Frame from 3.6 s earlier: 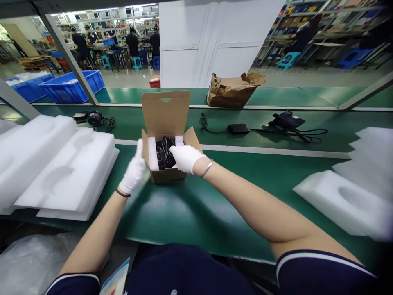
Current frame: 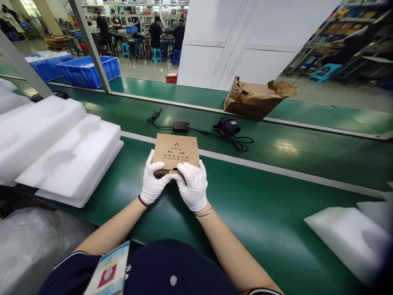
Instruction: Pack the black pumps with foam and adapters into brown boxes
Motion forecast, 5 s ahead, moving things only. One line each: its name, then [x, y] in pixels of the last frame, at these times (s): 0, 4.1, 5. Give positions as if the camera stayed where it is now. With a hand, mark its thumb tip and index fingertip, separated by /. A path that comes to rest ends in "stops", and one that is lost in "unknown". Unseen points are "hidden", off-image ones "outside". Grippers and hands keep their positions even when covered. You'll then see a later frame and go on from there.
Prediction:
brown printed cardboard box: [176, 157] [149, 114] [149, 114]
brown printed cardboard box: hidden [220, 236] [202, 214]
left hand: [172, 176]/[161, 167] outside/[205, 251] [179, 247]/[188, 211]
right hand: [177, 174]/[177, 167] [245, 266]/[230, 244] [246, 261]/[236, 207]

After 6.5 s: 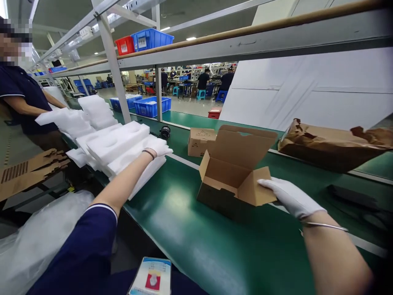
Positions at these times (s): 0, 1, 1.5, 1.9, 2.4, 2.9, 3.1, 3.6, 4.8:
brown printed cardboard box: [233, 182] [217, 174] stops
black pump: hidden outside outside outside [347, 187] [377, 187] [346, 213] [296, 229] [226, 244]
black power adapter with cable: hidden [361, 199] [361, 199] [361, 199] [361, 199] [361, 199] [361, 199] [248, 166] [294, 242]
white foam insert with hole: hidden hidden outside outside outside outside outside outside [377, 293]
white foam insert with slot: [158, 154] hidden hidden hidden [162, 183] stops

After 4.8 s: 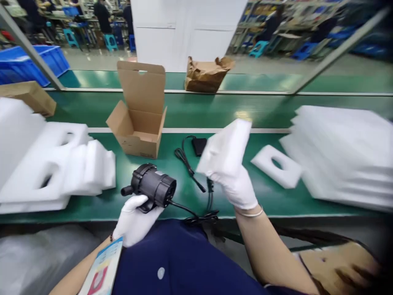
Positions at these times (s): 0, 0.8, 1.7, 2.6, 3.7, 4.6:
black pump: [152, 186] hidden [135, 191] [129, 187] [150, 190] [150, 190]
white foam insert with hole: [225, 151] [168, 190] [164, 172] [170, 187] stops
white foam insert with slot: [89, 166] [89, 166] [89, 166] [119, 180] [131, 187] [131, 193]
right hand: [205, 171]/[212, 156] [173, 169]/[157, 181] [136, 198]/[138, 200] [136, 197]/[135, 196] [158, 174]/[165, 172] [165, 151]/[165, 162]

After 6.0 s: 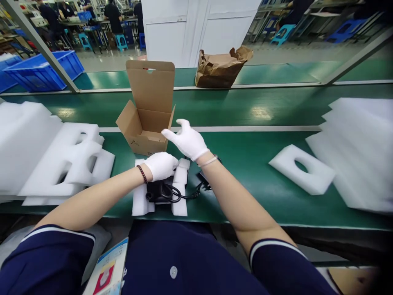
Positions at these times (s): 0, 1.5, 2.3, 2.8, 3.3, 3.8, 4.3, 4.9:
black pump: [160, 188] [147, 127] [146, 134] [146, 134] hidden hidden hidden hidden
black power adapter with cable: [205, 179] [205, 179] [205, 179] [172, 176] [172, 104] [142, 126] [142, 136] [150, 139]
white foam insert with hole: [180, 188] [161, 115] [158, 132] stops
white foam insert with slot: [141, 190] [132, 123] [132, 134] stops
left hand: [174, 169]/[172, 171] [134, 136]/[130, 125] unknown
right hand: [167, 132]/[174, 128] [158, 116]/[160, 113] [203, 189]/[203, 189] [196, 194]/[186, 189] [166, 118]/[174, 99] [145, 122]/[143, 118] [133, 132]/[130, 129] [166, 137]/[172, 142]

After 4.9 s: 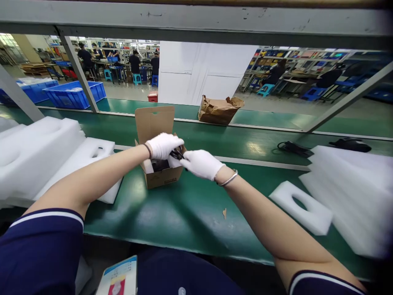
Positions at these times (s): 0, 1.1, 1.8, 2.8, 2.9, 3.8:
brown printed cardboard box: [160, 164] [160, 164] [160, 164] [160, 154] [161, 154] [160, 158]
black power adapter with cable: [165, 160] [156, 149] [155, 155] [158, 150] [158, 150] hidden
left hand: [169, 155]/[180, 146] [157, 159]/[156, 143] [151, 160]/[153, 151] [161, 172]/[164, 158] [162, 168]/[161, 154] [155, 174]/[149, 164]
right hand: [179, 160]/[184, 165] [156, 161]/[158, 152] [159, 157]/[159, 154] [162, 136]/[160, 130] [160, 138]/[158, 137] [172, 167]/[168, 160]

